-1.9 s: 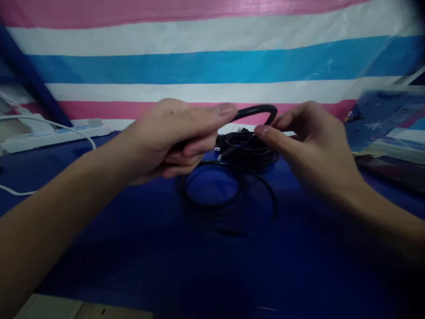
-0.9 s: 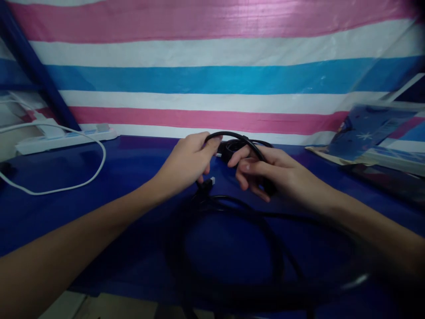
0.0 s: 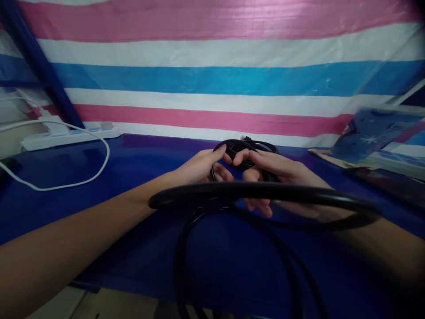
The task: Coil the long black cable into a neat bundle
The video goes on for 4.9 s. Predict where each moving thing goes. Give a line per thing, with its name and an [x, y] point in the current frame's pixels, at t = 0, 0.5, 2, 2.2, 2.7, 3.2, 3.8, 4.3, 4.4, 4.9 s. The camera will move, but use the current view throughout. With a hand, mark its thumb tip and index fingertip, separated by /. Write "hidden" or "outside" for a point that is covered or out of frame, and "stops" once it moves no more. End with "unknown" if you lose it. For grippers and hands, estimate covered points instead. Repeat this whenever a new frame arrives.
long black HDMI cable: [242, 168] [240, 176] [249, 152] [247, 167] [283, 101] [242, 129] [234, 156] [250, 157] [248, 158] [219, 81]
left hand: [230, 145]/[234, 164] [235, 146]/[234, 165] [240, 111]/[235, 139] [264, 119]/[245, 148] [256, 126]/[263, 143] [212, 119]/[207, 124] [241, 140]/[239, 110] [270, 173]/[227, 166] [264, 179]/[239, 168] [222, 79]/[189, 110]
right hand: [245, 152]/[235, 168] [256, 153]/[240, 163] [278, 125]/[272, 153] [245, 141]/[254, 155] [309, 65]/[304, 81] [246, 128]/[248, 124] [254, 107]/[267, 156] [269, 118]/[284, 159] [252, 135]/[280, 165] [218, 167]/[217, 178]

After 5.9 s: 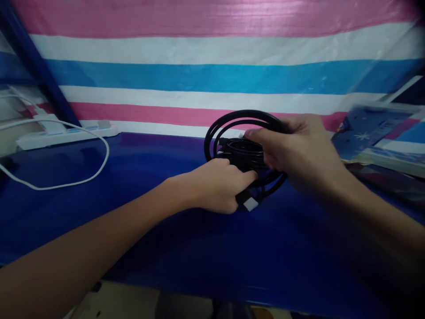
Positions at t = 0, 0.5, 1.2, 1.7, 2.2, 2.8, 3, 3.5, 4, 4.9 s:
long black HDMI cable: [247, 152] [231, 160] [244, 126] [237, 100] [272, 143] [255, 141] [254, 135] [252, 136] [251, 130] [278, 169]
left hand: [237, 194]/[247, 190] [238, 197]/[247, 195] [247, 178]/[248, 178] [245, 76]/[265, 96] [283, 139]/[259, 178] [243, 183]/[241, 183] [252, 185]/[246, 176] [255, 180]/[249, 178] [283, 116]/[219, 144] [321, 272]/[267, 259]
right hand: [243, 131]/[274, 147] [232, 145]/[253, 164] [268, 106]/[264, 116] [232, 163]/[223, 139] [281, 114]/[279, 123] [285, 99]/[269, 119] [278, 96]/[289, 127] [316, 73]/[257, 115] [253, 124]/[250, 112] [250, 136]/[257, 133]

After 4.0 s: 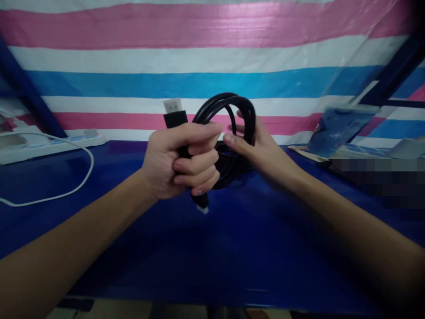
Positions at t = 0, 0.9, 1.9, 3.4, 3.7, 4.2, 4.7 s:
long black HDMI cable: [222, 137] [238, 174] [228, 160] [218, 166] [217, 165] [221, 171] [220, 167]
left hand: [235, 127]/[188, 153] [268, 265]/[224, 258] [242, 175]/[211, 180] [221, 167]/[195, 171] [217, 161]/[199, 165] [217, 167]/[193, 171] [224, 165]/[199, 169]
right hand: [226, 131]/[227, 119] [227, 141]/[232, 139] [234, 150]/[230, 161] [221, 162]/[216, 162] [218, 159]/[214, 160] [224, 177]/[211, 180] [223, 161]/[218, 162]

